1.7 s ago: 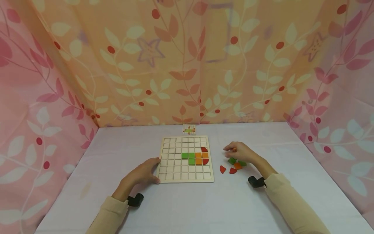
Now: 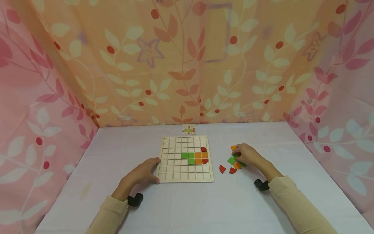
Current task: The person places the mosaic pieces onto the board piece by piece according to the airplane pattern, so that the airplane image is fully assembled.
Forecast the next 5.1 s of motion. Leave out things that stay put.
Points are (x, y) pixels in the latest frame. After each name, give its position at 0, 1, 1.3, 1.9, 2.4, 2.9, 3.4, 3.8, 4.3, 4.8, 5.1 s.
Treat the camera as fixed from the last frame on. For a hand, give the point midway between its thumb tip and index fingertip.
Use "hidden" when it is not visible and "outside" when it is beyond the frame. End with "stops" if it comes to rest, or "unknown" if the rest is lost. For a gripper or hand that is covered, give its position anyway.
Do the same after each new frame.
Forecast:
green square tile: (235, 156) (234, 154) (228, 151) (212, 149) (200, 152) (190, 156) (184, 160) stops
right hand: (234, 159) (233, 156) (226, 153) (210, 151) (197, 154) (186, 159) (182, 163) (181, 164) (182, 164) (182, 164) (186, 160)

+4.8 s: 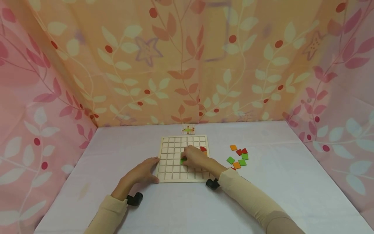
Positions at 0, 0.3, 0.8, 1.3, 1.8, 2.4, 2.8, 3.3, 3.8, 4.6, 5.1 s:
green square tile: (230, 160) (230, 160) (230, 160) (230, 160) (230, 160) (230, 161) (229, 160) (229, 159) (229, 159) (229, 159) (223, 153)
right hand: (181, 164) (185, 160) (202, 155) (217, 156) (227, 161) (229, 163) (228, 162) (228, 162) (228, 162) (228, 161) (222, 155)

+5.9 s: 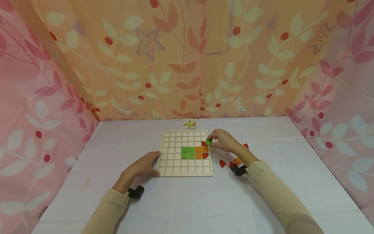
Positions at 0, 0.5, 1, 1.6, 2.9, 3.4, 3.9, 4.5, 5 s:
green square tile: (209, 142) (199, 142) (188, 146) (179, 149) stops
right hand: (208, 144) (197, 143) (186, 147) (177, 151) (175, 152) (188, 146) (208, 144) (226, 148) (236, 152)

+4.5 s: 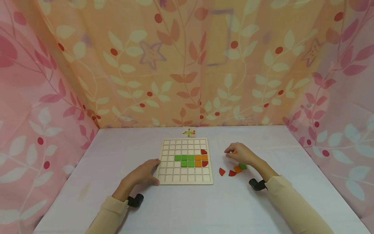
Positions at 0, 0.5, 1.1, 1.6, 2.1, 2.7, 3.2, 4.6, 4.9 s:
green square tile: hidden hidden (246, 159) (252, 162) (252, 163) (253, 162) (252, 163) (221, 153) (213, 152)
right hand: (225, 155) (235, 159) (244, 161) (250, 164) (251, 165) (252, 165) (251, 165) (219, 155) (211, 154)

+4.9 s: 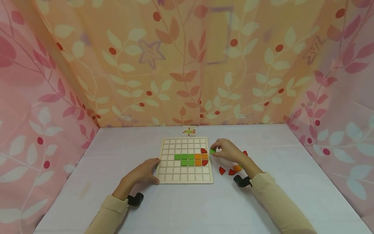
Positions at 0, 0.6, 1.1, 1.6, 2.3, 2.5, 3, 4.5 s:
green square tile: (213, 151) (198, 153) (186, 156) (178, 160) (176, 162) stops
right hand: (211, 153) (195, 155) (184, 159) (177, 162) (174, 165) (174, 165) (175, 163) (210, 159)

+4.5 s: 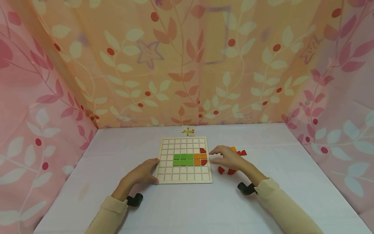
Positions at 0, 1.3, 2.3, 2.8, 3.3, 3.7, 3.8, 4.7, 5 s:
green square tile: hidden (241, 163) (242, 164) (242, 164) (233, 160) (224, 157) (222, 156) (201, 152) (193, 154)
right hand: (209, 159) (239, 167) (241, 167) (241, 166) (232, 163) (223, 159) (221, 158) (199, 155) (191, 155)

